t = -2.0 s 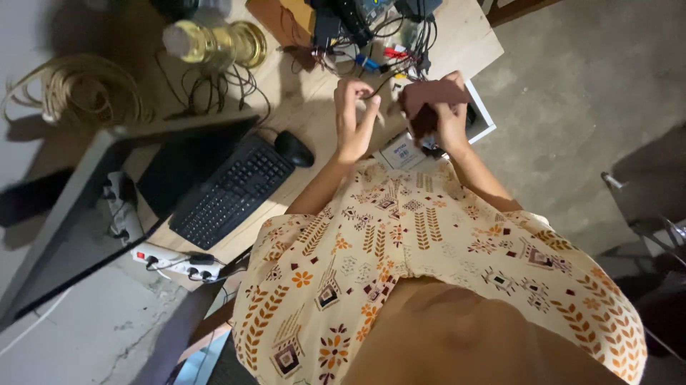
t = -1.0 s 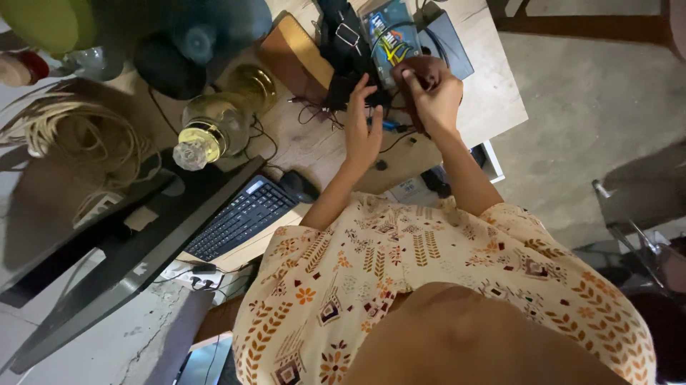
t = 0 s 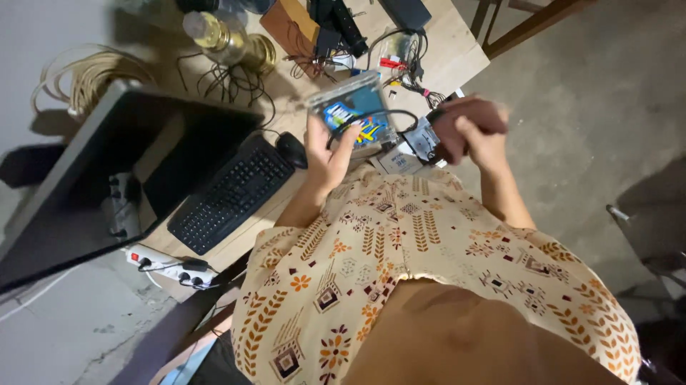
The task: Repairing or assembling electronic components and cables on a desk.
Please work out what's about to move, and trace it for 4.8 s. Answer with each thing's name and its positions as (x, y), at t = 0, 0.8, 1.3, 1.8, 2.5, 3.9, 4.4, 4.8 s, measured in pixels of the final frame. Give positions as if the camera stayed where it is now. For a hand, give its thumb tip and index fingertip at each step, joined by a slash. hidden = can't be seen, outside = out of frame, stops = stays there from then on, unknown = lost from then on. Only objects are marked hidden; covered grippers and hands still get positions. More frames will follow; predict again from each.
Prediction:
brown cloth: (467, 122) (490, 118) (434, 123) (433, 113) (431, 128) (418, 136) (406, 141) (471, 118)
clear hard drive enclosure with sticker: (354, 115) (456, 78) (374, 88) (370, 99) (354, 98) (353, 123) (356, 113) (439, 100)
left hand: (355, 127)/(339, 104) (389, 161)/(359, 131) (360, 110)/(357, 101) (354, 115)/(343, 115) (331, 117)/(328, 97) (334, 129)/(335, 119) (335, 120)/(335, 105) (382, 148)/(397, 139)
right hand: (454, 121)/(450, 106) (471, 110)/(480, 97) (416, 121)/(418, 106) (398, 112)/(411, 113) (394, 129)/(400, 108) (391, 131)/(388, 115) (375, 136)/(374, 114) (455, 106)/(459, 92)

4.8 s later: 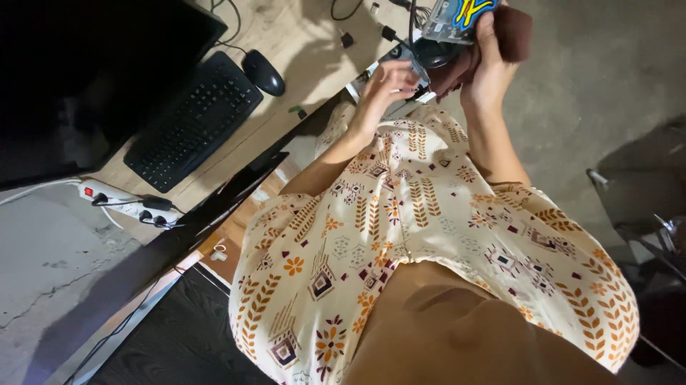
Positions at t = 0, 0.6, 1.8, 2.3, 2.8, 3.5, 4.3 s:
brown cloth: (504, 37) (482, 91) (454, 28) (447, 26) (451, 33) (457, 43) (477, 37)
clear hard drive enclosure with sticker: (461, 17) (450, 69) (430, 27) (422, 26) (429, 30) (435, 46) (464, 25)
left hand: (392, 75)/(408, 65) (422, 93)/(432, 93) (413, 61)/(407, 64) (414, 60)/(401, 56) (415, 73)/(400, 73) (410, 90)/(401, 74) (427, 56)/(426, 33)
right hand: (489, 20)/(493, 2) (468, 79)/(469, 82) (453, 35)/(450, 29) (444, 27)/(441, 8) (449, 36)/(446, 13) (449, 57)/(458, 37) (469, 36)/(472, 19)

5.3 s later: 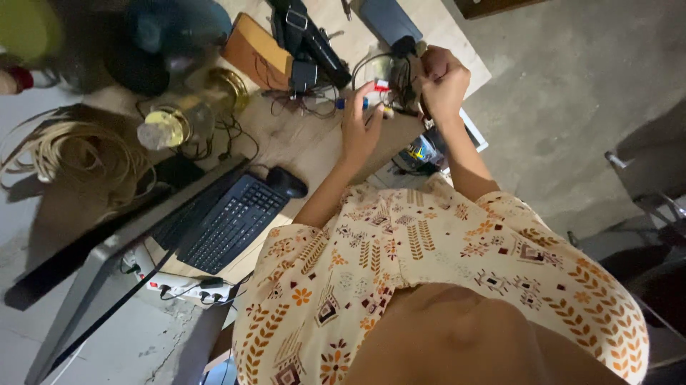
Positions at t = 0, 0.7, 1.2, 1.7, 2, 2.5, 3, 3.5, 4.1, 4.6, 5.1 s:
brown cloth: (434, 64) (411, 51) (413, 124) (381, 161) (468, 234) (478, 192) (589, 158) (473, 214) (393, 213) (389, 200) (392, 207)
black power adapter with cable: (388, 21) (386, 20) (368, 97) (324, 130) (422, 175) (537, 168) (538, 180) (539, 192) (331, 164) (321, 172) (318, 185)
left hand: (380, 106)/(372, 84) (366, 86)/(355, 65) (340, 116)/(325, 92) (346, 147)/(286, 135) (318, 142)/(283, 120) (320, 158)/(325, 149) (283, 131)/(294, 142) (334, 140)/(326, 120) (292, 240)/(258, 176) (263, 189)/(246, 193) (244, 196)/(242, 190)
right hand: (423, 67)/(430, 48) (388, 62)/(410, 22) (379, 131)/(393, 79) (336, 183)/(333, 109) (370, 223)/(368, 157) (397, 216)/(404, 149) (469, 211)/(482, 162) (410, 238)/(433, 167) (338, 206)/(360, 161) (348, 188)/(358, 157) (345, 211)/(351, 163)

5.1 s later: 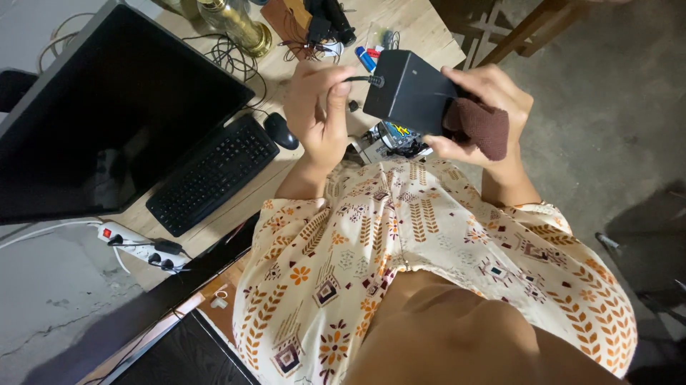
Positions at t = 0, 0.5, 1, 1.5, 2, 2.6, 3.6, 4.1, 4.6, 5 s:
brown cloth: (480, 125) (457, 93) (465, 100) (435, 117) (510, 101) (485, 119) (478, 124) (477, 129) (467, 115) (496, 93)
black power adapter with cable: (411, 92) (395, 90) (376, 69) (346, 61) (326, 54) (330, 58) (370, 86) (389, 124) (388, 124) (400, 85)
left hand: (344, 78)/(345, 71) (383, 101)/(361, 45) (384, 100)/(390, 79) (343, 90)/(361, 63) (324, 72)/(309, 50) (312, 66)/(314, 46) (370, 92)/(364, 34) (397, 125)/(416, 81) (396, 119)/(396, 80) (313, 94)/(374, 59)
right hand: (425, 130)/(451, 71) (445, 106)/(426, 85) (422, 120)/(438, 63) (399, 117)/(402, 104) (464, 88)/(472, 71) (450, 116)/(451, 96) (445, 127)/(443, 109) (450, 133)/(434, 106) (429, 140)/(415, 78) (432, 132)/(442, 57)

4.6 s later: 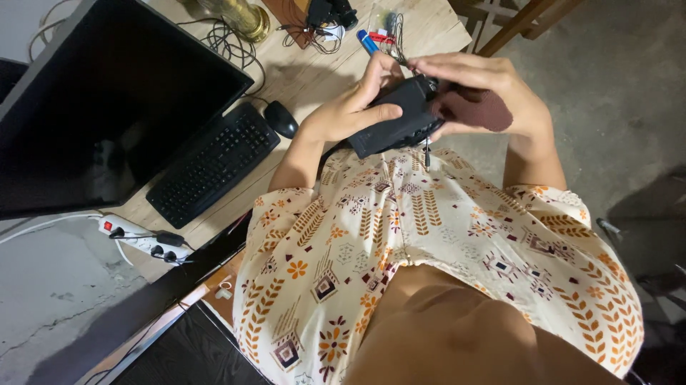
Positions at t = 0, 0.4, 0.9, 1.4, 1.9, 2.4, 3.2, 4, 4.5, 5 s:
brown cloth: (476, 109) (507, 88) (423, 114) (497, 92) (465, 100) (459, 109) (518, 111) (500, 96) (431, 119) (419, 98)
black power adapter with cable: (392, 118) (407, 78) (351, 54) (328, 50) (361, 72) (368, 75) (426, 92) (438, 86) (387, 112) (375, 140)
left hand: (401, 111)/(401, 71) (315, 87)/(379, 49) (365, 63)/(369, 28) (339, 57)/(337, 31) (371, 90)/(341, 37) (390, 101)/(380, 37) (370, 100)/(365, 92) (354, 82)/(336, 74) (411, 117)/(392, 103) (351, 152)/(320, 149)
right hand: (435, 134)/(422, 70) (439, 127)/(451, 48) (394, 107)/(414, 58) (454, 111)/(454, 94) (445, 111)/(436, 87) (428, 132)/(419, 105) (471, 108)/(476, 80) (472, 109)/(472, 75) (400, 151)/(396, 82) (415, 90)/(429, 64)

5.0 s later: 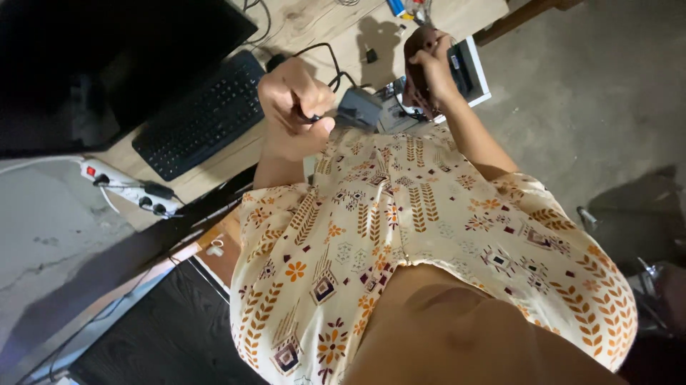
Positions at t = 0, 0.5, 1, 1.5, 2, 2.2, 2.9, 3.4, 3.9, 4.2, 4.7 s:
brown cloth: (418, 66) (390, 31) stops
black power adapter with cable: (359, 109) (357, 131) (398, 120) (506, 92) (485, 141) (481, 149) (501, 134) (493, 102) (477, 90) (473, 72) (477, 69)
left hand: (332, 119)/(298, 112) (341, 134)/(321, 114) (354, 18)/(355, 5) (431, 114)/(442, 106) (431, 123)/(433, 112) (434, 113)/(427, 107) (466, 90)/(461, 86) (460, 76)/(457, 75) (450, 79)/(445, 76) (458, 76)/(455, 72) (457, 77)/(452, 64)
right hand: (416, 56)/(434, 29) (373, 66)/(368, 17) (374, 162)/(413, 84) (498, 88)/(589, 73) (468, 138)/(472, 88) (468, 158)/(453, 112) (487, 123)/(479, 97) (476, 95)/(471, 74) (457, 84)/(475, 49) (464, 76)/(487, 39) (472, 95)/(486, 58)

